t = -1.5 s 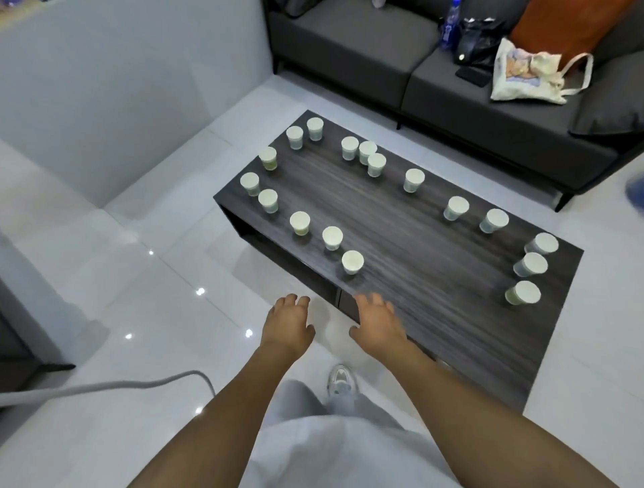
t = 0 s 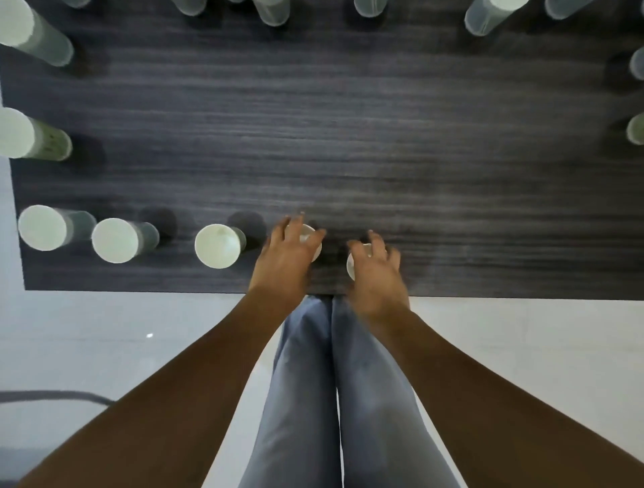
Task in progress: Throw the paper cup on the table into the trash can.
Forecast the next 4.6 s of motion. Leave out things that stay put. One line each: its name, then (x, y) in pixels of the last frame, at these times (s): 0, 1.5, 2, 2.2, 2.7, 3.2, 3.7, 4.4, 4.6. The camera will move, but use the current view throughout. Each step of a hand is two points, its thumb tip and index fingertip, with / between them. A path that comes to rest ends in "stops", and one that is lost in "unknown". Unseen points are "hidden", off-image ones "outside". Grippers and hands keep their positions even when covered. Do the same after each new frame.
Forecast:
white paper cup: (310, 242) outside outside outside outside outside outside outside outside
white paper cup: (357, 263) outside outside outside outside outside outside outside outside
left hand: (303, 262)/(321, 224) outside outside outside outside outside outside outside outside
right hand: (355, 283)/(351, 239) outside outside outside outside outside outside outside outside

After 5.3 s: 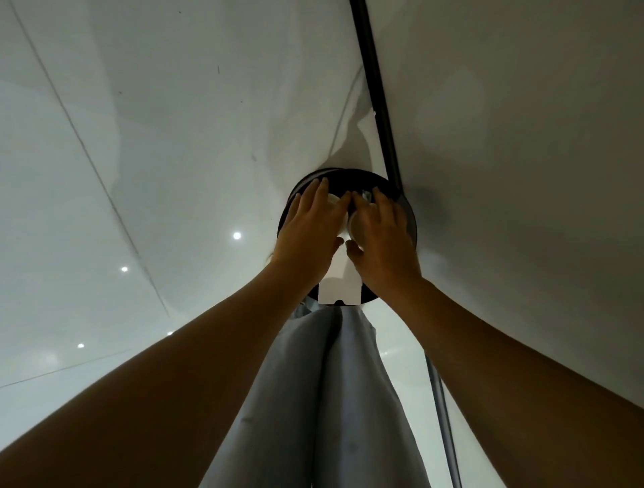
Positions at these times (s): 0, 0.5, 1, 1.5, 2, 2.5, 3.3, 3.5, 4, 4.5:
white paper cup: (359, 225) (365, 222) (371, 218) stops
left hand: (344, 237)/(345, 186) (250, 323)/(220, 238) unknown
right hand: (344, 238)/(359, 191) (300, 304)/(302, 206) unknown

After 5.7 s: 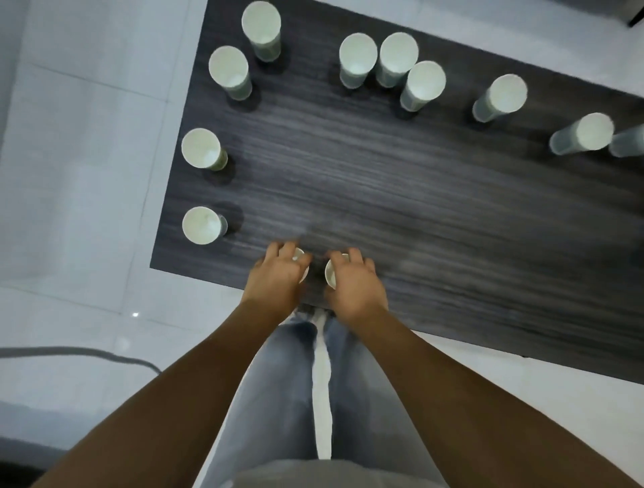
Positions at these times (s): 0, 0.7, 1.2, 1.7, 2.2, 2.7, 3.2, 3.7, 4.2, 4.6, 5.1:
white paper cup: (301, 265) (440, 441) outside outside outside outside outside outside outside outside outside
green-patterned paper cup: (335, 272) outside outside outside outside outside outside outside outside outside outside
left hand: (304, 276)/(309, 249) (427, 468)/(453, 442) outside outside outside outside outside outside outside outside outside
right hand: (331, 286)/(330, 251) outside outside outside outside outside outside outside outside outside outside

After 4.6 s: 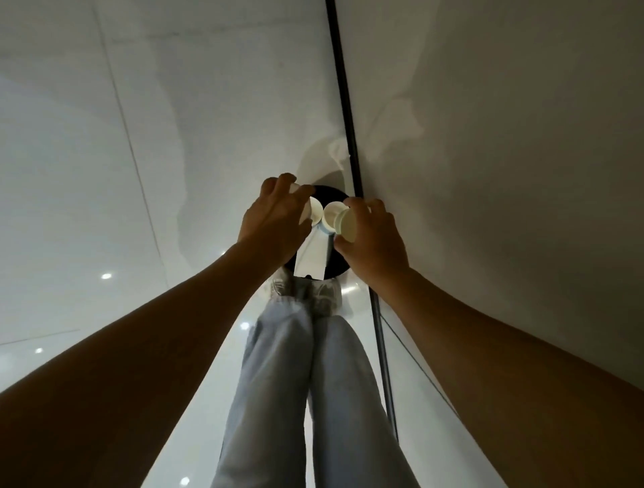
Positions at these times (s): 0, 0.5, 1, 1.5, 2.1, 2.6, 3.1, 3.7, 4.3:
green-patterned paper cup: (345, 223) (332, 225) (335, 218) stops
left hand: (307, 220)/(308, 187) (318, 223)/(321, 201) (304, 225)/(302, 185) (132, 422)/(104, 346) outside outside outside outside outside
right hand: (335, 234)/(346, 200) (324, 231)/(333, 203) (318, 231)/(328, 195) (197, 398)/(165, 311) outside outside outside outside outside

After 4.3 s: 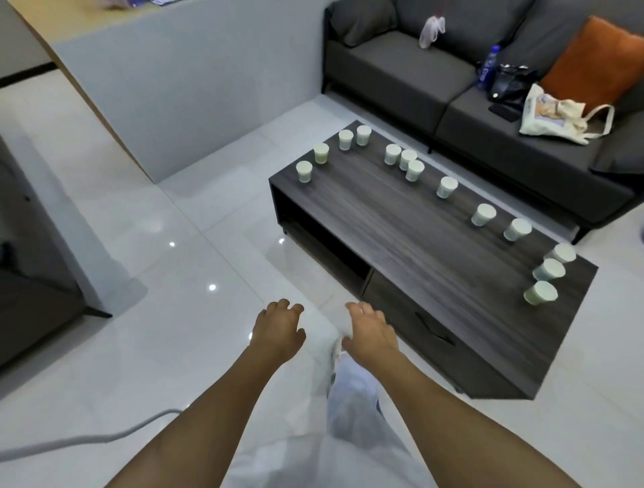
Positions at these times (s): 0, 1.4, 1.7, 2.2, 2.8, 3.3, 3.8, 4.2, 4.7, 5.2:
white paper cup: (304, 171) (304, 171) (309, 169) (306, 182) (314, 152) (351, 190) (360, 396) outside outside hidden
green-patterned paper cup: (321, 153) (321, 153) (320, 151) (322, 170) (332, 162) (356, 214) (332, 431) outside outside hidden
left hand: (302, 325)/(300, 303) (301, 140)/(301, 138) (311, 158)/(308, 151) (305, 177)/(308, 166) (311, 144)/(322, 137) (343, 181)/(361, 180) (349, 392)/(385, 403) outside outside unknown
right hand: (350, 335)/(349, 303) (320, 136)/(323, 128) (316, 144)/(319, 133) (319, 163)/(318, 156) (326, 152)/(334, 145) (347, 198)/(367, 198) (323, 416)/(357, 437) outside outside unknown

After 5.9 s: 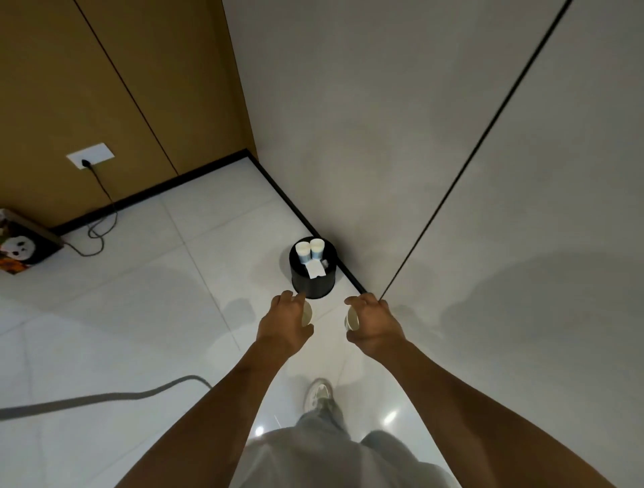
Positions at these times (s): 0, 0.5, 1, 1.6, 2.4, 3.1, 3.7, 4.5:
white paper cup: (306, 313) (294, 234) (292, 198) (298, 227) (305, 247) (305, 247) hidden hidden
green-patterned paper cup: (352, 319) (338, 234) (320, 193) (316, 226) (317, 244) (317, 244) hidden hidden
left hand: (311, 320)/(301, 288) (299, 235)/(289, 216) (298, 198)/(285, 189) (302, 226)/(293, 220) (308, 246)/(300, 235) (267, 227)/(255, 232) (256, 453)/(239, 476) outside
right hand: (352, 329)/(346, 298) (334, 240)/(335, 220) (319, 195)/(317, 183) (313, 227)/(315, 218) (314, 248)/(310, 235) (283, 222)/(263, 219) (253, 412)/(219, 442) outside

